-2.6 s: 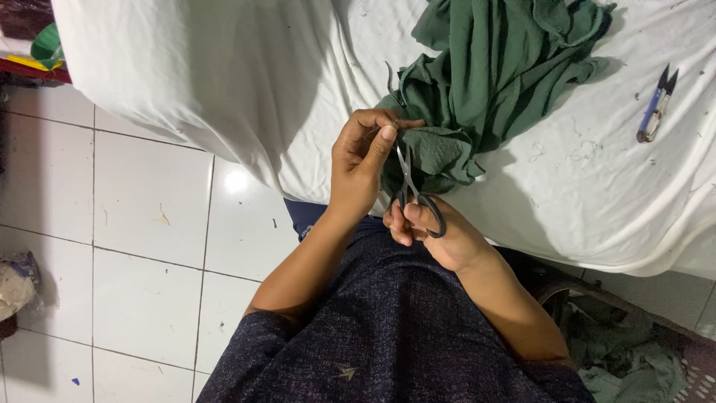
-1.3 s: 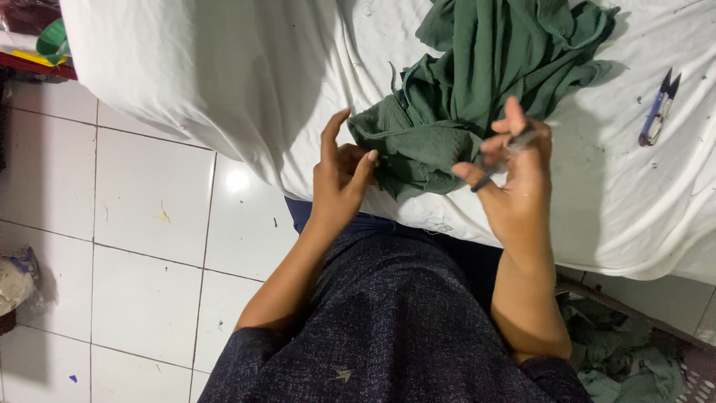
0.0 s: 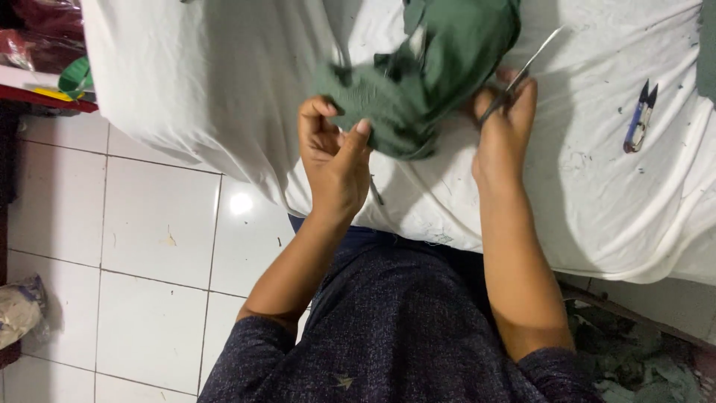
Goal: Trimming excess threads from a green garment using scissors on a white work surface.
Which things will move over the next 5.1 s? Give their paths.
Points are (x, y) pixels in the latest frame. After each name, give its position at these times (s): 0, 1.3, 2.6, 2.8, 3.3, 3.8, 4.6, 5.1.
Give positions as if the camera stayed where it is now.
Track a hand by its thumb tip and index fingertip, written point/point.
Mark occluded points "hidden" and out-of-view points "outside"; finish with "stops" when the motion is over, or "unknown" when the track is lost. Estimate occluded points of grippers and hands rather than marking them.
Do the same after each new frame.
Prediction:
green garment: (436, 69) (408, 110) stops
black-handled scissors: (515, 84) (453, 180) (496, 148) (463, 151) (484, 157) (495, 161) (465, 177) (473, 150)
left hand: (366, 124)/(334, 119) (369, 158)/(374, 145) (383, 149)/(382, 127) (386, 149)/(386, 128) (386, 153)/(387, 131) (381, 156)/(378, 130) (404, 177)/(390, 154) (407, 184)/(397, 159)
right hand: (485, 98)/(499, 80) (425, 197)/(446, 149) (461, 137)/(493, 136) (425, 143)/(465, 137) (444, 148)/(494, 140) (464, 151)/(499, 151) (428, 177)/(471, 163) (442, 149)/(483, 142)

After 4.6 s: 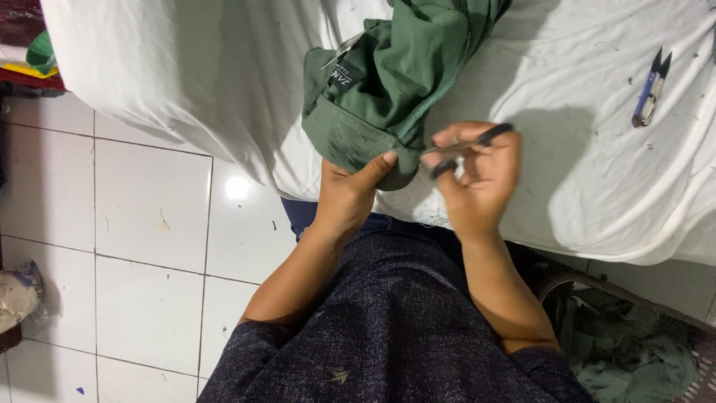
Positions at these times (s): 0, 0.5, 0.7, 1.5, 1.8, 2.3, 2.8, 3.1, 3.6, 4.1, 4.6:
black-handled scissors: (461, 150) (470, 120) (437, 95) (454, 138) (486, 125) (481, 144) (474, 153) (447, 162) (483, 144) stops
left hand: (396, 151)/(381, 127) (401, 160)/(390, 133) (400, 159)/(387, 128) (413, 163)/(397, 120) (369, 132)/(368, 115) (364, 131)/(354, 103) (374, 137)/(357, 100) (374, 133)/(364, 107) (354, 121)/(352, 116) (392, 135)/(365, 103) (402, 162)/(371, 117)
right hand: (422, 151)/(468, 135) (437, 120)/(481, 110) (414, 104)/(451, 93) (403, 156)/(461, 121) (448, 121)/(488, 112) (440, 141)/(478, 131) (429, 148)/(477, 140) (405, 160)/(451, 155) (446, 139)/(487, 129) stops

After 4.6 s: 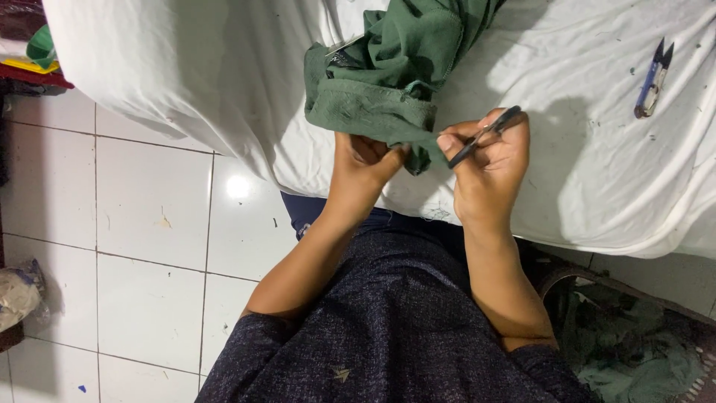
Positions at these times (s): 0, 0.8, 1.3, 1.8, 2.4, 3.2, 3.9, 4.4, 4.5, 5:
green garment: (401, 69) (399, 66) (400, 64) (397, 66) (400, 67) (400, 69) (402, 62) (403, 61) (406, 65) (421, 67)
black-handled scissors: (484, 137) (467, 149) (436, 157) (472, 151) (450, 148) (471, 155) (453, 136) (451, 128) (471, 132) (482, 151)
left hand: (402, 154)/(370, 109) (405, 153)/(408, 128) (398, 159)/(402, 140) (389, 148)/(383, 151) (392, 154)/(380, 145) (396, 162)/(388, 152) (396, 150)/(372, 113) (375, 123)/(356, 100) (357, 113)/(340, 97) (370, 123)/(355, 95)
right hand: (445, 131)/(485, 124) (422, 153)/(461, 140) (407, 149)/(441, 148) (434, 142)/(471, 141) (418, 155)/(447, 148) (443, 139)/(458, 144) (428, 142)/(459, 132) (423, 130)/(453, 119) (439, 129)/(475, 121) (459, 144)/(482, 144)

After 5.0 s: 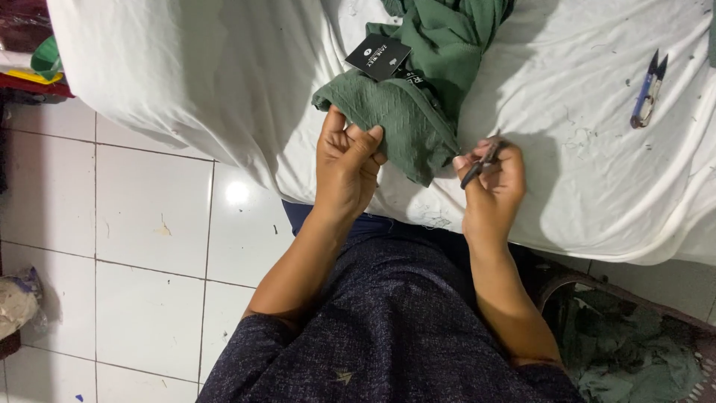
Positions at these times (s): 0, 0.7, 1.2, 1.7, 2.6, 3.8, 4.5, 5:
green garment: (423, 78) (426, 72) (418, 74) (435, 28) (478, 71) stops
black-handled scissors: (483, 160) (471, 150) (501, 41) (595, 5) (673, 111) (452, 171) (449, 176) (457, 172)
left hand: (372, 133)/(357, 105) (401, 163)/(388, 130) (355, 132)/(348, 122) (379, 134)/(365, 129) (372, 137)/(378, 114) (387, 143)/(390, 116) (365, 144)/(372, 120) (396, 167)/(409, 145)
right hand: (461, 153)/(483, 153) (444, 134)/(467, 137) (446, 62)/(506, 37) (510, 16)/(533, 4) (653, 122)/(698, 134) (425, 168)/(455, 162) (425, 175)/(456, 168) (426, 163)/(466, 154)

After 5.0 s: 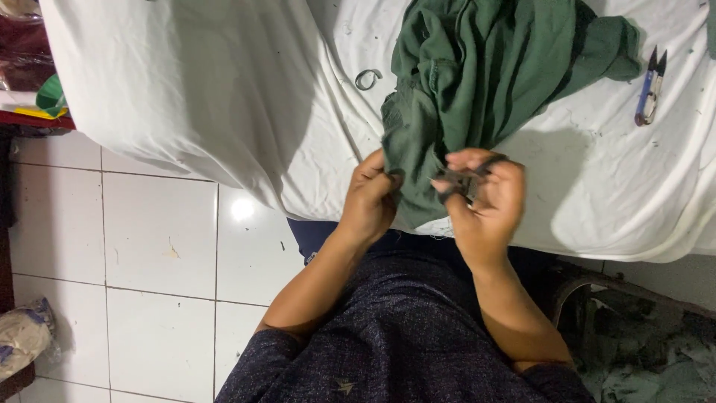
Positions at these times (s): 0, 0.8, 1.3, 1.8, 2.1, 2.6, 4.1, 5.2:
green garment: (481, 84) (488, 88) (480, 94) (478, 97) (479, 89) (484, 79) (412, 87) (420, 92)
black-handled scissors: (464, 182) (461, 166) (550, 151) (451, 195) (482, 147) (459, 55) (527, 150) (488, 128)
left hand: (401, 179)/(413, 158) (417, 172)/(419, 153) (401, 168)/(409, 150) (391, 169)/(396, 144) (403, 188)/(408, 154) (416, 126)/(421, 119) (379, 171)/(383, 152) (415, 251)/(410, 242)
right hand: (432, 176)/(472, 164) (441, 162)/(475, 151) (530, 157)/(559, 150) (436, 187)/(458, 181) (457, 154)/(496, 145) (446, 90)/(494, 57) (460, 142)/(501, 124) (451, 145)/(479, 121)

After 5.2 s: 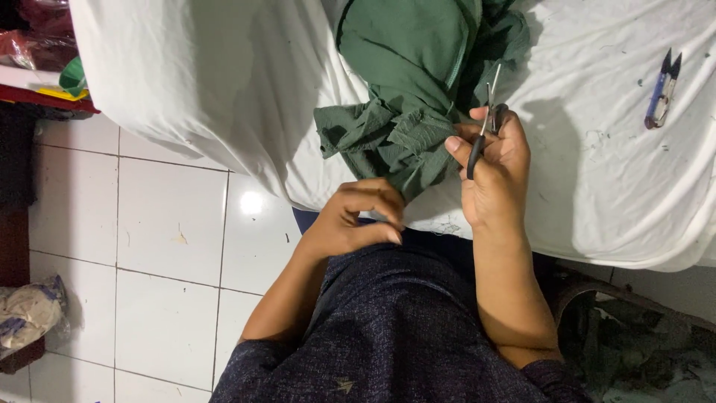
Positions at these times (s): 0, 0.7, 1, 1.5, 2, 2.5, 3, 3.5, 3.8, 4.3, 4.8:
green garment: (420, 84) (418, 83) (416, 84) (415, 88) (418, 82) (418, 79) (415, 86) (412, 92) (414, 93) stops
black-handled scissors: (487, 123) (471, 135) (486, 128) (505, 122) (499, 120) (498, 120) (468, 202) (463, 185) (463, 201) (448, 204) (426, 214)
left hand: (407, 241)/(403, 231) (397, 162)/(390, 162) (367, 163)/(370, 167) (383, 204)/(387, 204) (387, 182)/(387, 182) (373, 192)/(369, 195) (379, 164)/(384, 170) (387, 166)/(390, 172) (389, 169)/(392, 175) (386, 166)/(389, 172) (375, 160)/(380, 166)
right hand: (449, 139)/(478, 116) (436, 150)/(466, 119) (448, 144)/(477, 116) (464, 137)/(491, 112) (459, 137)/(486, 113) (460, 137)/(485, 113) (411, 224)/(431, 159) (426, 195)/(420, 182) (428, 234)/(387, 190) (399, 221)/(420, 160) (400, 241)/(413, 216)

